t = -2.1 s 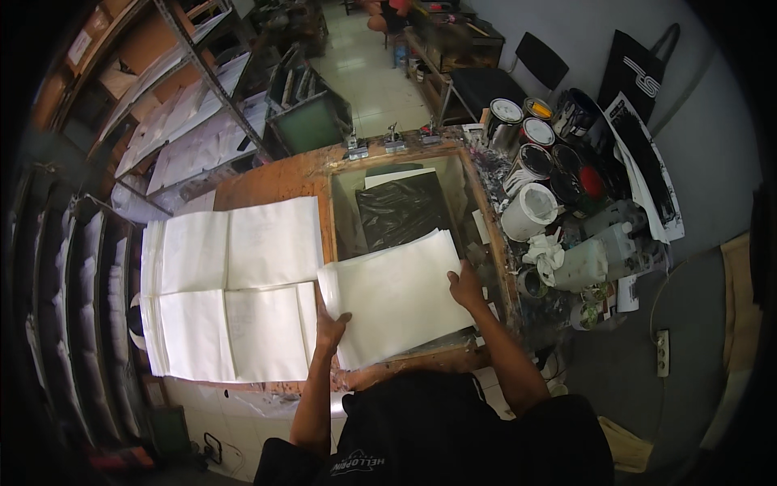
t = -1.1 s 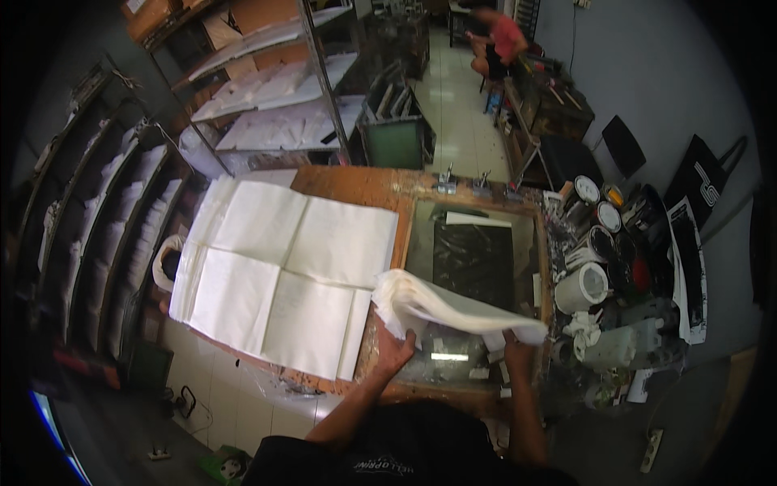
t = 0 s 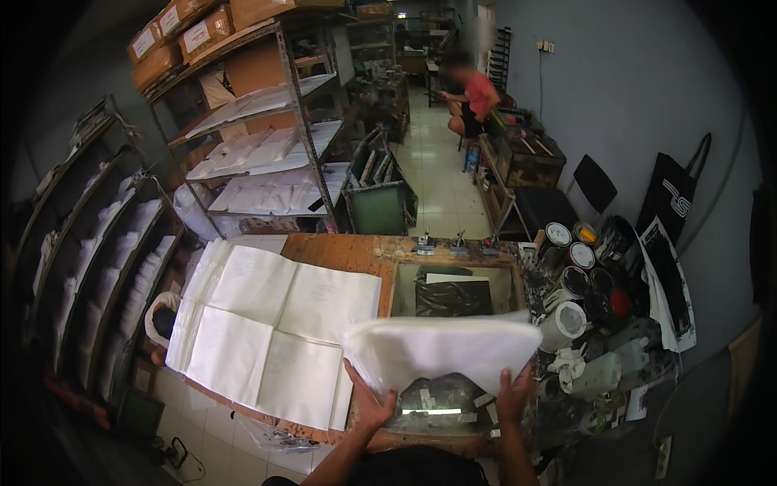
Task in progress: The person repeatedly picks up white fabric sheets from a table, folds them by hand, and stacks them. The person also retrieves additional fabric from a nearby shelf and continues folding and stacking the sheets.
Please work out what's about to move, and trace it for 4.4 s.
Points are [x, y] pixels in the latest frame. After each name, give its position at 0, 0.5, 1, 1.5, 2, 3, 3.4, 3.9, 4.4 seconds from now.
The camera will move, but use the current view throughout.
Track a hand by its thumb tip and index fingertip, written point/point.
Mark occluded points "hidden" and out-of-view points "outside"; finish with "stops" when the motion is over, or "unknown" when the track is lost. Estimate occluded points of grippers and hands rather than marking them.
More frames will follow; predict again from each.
stack of white fabric bags with faint print: [443, 349] [445, 369] [438, 362] [443, 335] [440, 358] [438, 348] [438, 353] [435, 374] [430, 377]
left hand: [392, 385]/[356, 358] [392, 380]/[376, 358] [383, 377]/[367, 355] [388, 378]/[362, 355] [390, 368]/[386, 355] [385, 375]/[365, 350] [391, 367]/[369, 351] [385, 377]/[363, 356] [470, 378]/[472, 357]
right hand: [508, 368]/[516, 355] [496, 372]/[499, 364] [489, 363]/[496, 358] [507, 359]/[519, 345] [494, 366]/[501, 354] [494, 354]/[500, 347] [490, 356]/[497, 351] [481, 376]/[483, 373] [479, 380]/[482, 377]

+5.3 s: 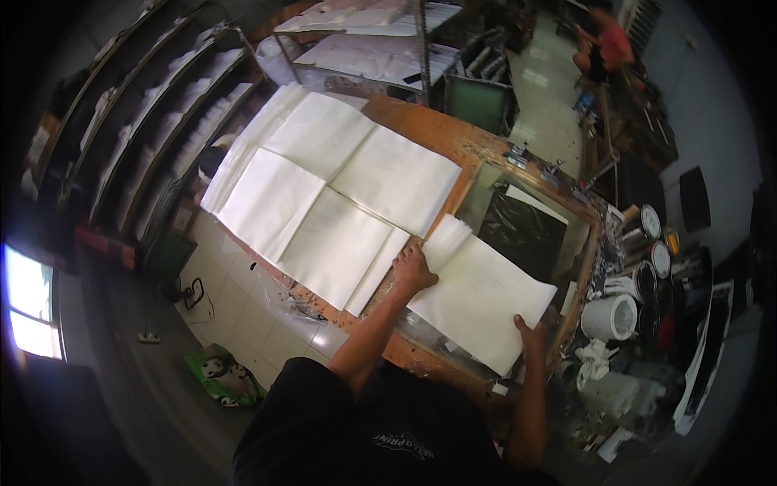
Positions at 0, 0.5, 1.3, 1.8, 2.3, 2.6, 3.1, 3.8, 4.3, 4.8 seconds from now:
stack of white fabric bags with faint print: [480, 294] [490, 277] [482, 294] [468, 288] [223, 307] [184, 297] [166, 250] [174, 235] [170, 200] [167, 199]
left hand: [433, 278]/[412, 246] [444, 274]/[423, 241] [429, 283]/[406, 260] [396, 287]/[376, 276] [219, 341]/[216, 340] [191, 339]/[190, 343] [172, 293]/[174, 303] [171, 260]/[169, 266] [164, 220]/[163, 228] [153, 212]/[151, 217]
right hand: [516, 319]/[523, 318] [529, 316]/[536, 318] [517, 323]/[521, 322] [525, 321]/[529, 315] [260, 316]/[267, 301] [198, 277]/[204, 269] [168, 221]/[174, 215] [180, 219]/[184, 208] [181, 181]/[185, 177] [175, 175]/[176, 171]

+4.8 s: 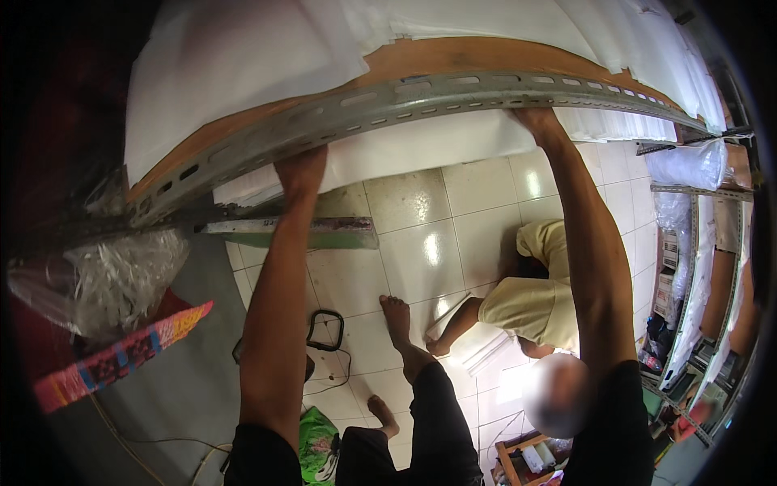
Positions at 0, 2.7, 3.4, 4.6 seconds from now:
stack of white fabric bags with faint print: [419, 143] [359, 125] hidden hidden
right hand: [495, 95]/[501, 82] [449, 426]/[455, 422] unknown

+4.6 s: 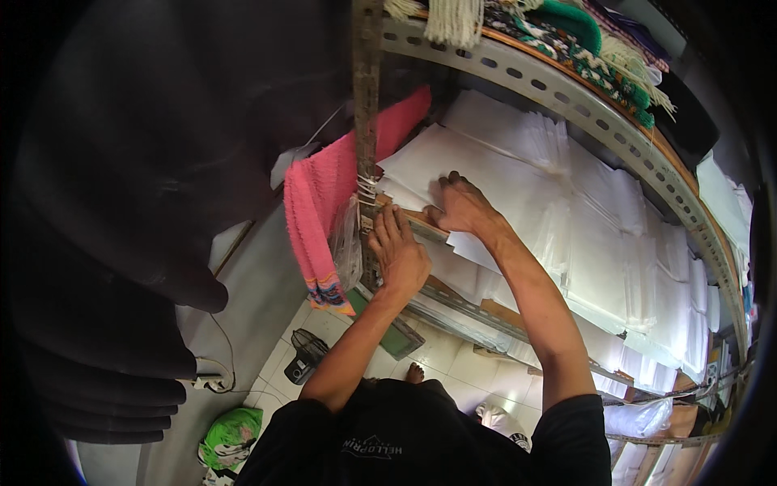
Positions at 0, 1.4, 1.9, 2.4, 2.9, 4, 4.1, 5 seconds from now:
loose stack of white fabric bags: [471, 192] [463, 163] [438, 198] [613, 419] outside outside hidden hidden
left hand: [414, 245]/[396, 209] [442, 190]/[439, 164] [489, 234]/[490, 218] [500, 367]/[529, 385] outside unknown
right hand: [433, 212]/[443, 189] [463, 198]/[482, 183] [458, 258]/[466, 248] outside/[615, 475] unknown

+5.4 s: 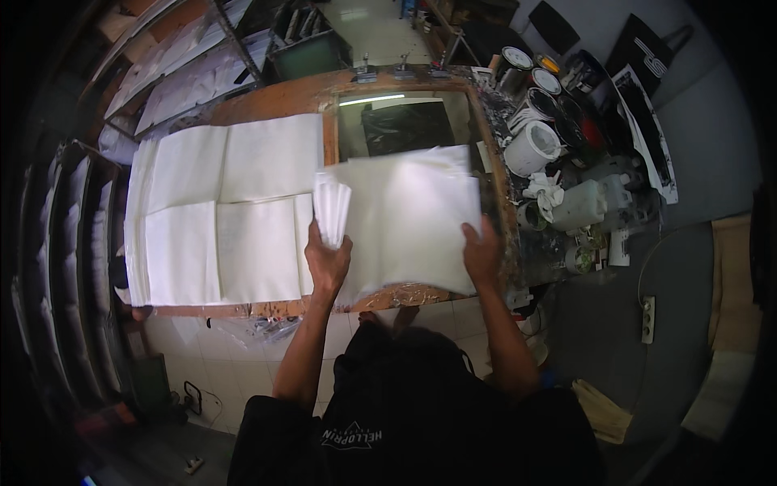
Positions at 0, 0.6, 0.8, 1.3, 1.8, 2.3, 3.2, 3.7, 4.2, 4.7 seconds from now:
loose stack of white fabric bags: [401, 225] [404, 187] [417, 217] [407, 194] [429, 84] [364, 37] [344, 32] [341, 11] [436, 49] [422, 22]
left hand: [346, 237]/[323, 218] [345, 225]/[326, 208] [360, 230]/[343, 214] [376, 240]/[357, 229] [275, 205]/[254, 200] [471, 143]/[401, 110] [460, 141]/[376, 101] [431, 113]/[402, 85] [458, 160]/[449, 164] [464, 195]/[403, 151]
right hand: [465, 226]/[474, 217] [477, 213]/[487, 207] [468, 224]/[487, 205] [479, 165]/[478, 142] [476, 4]/outside outside outside outside outside unknown

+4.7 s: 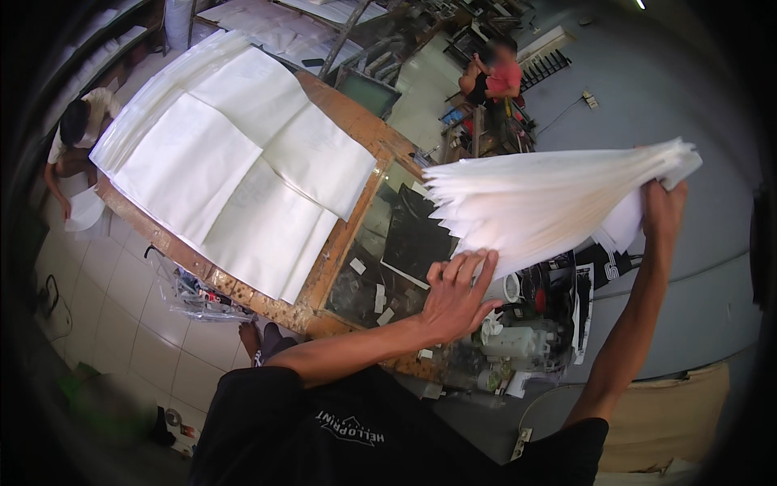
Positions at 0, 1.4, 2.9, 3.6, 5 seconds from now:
loose stack of white fabric bags: [552, 200] [549, 172] [533, 208] [496, 239] [404, 282]
left hand: [498, 300]/[493, 256] [508, 281]/[496, 228] [514, 219]/[516, 206] [382, 220]/[419, 221] [372, 268]/[360, 231]
right hand: [645, 166]/[646, 155] [634, 144]/[636, 144] [608, 169]/[601, 153] [571, 239]/[572, 220] [438, 307]/[440, 295]

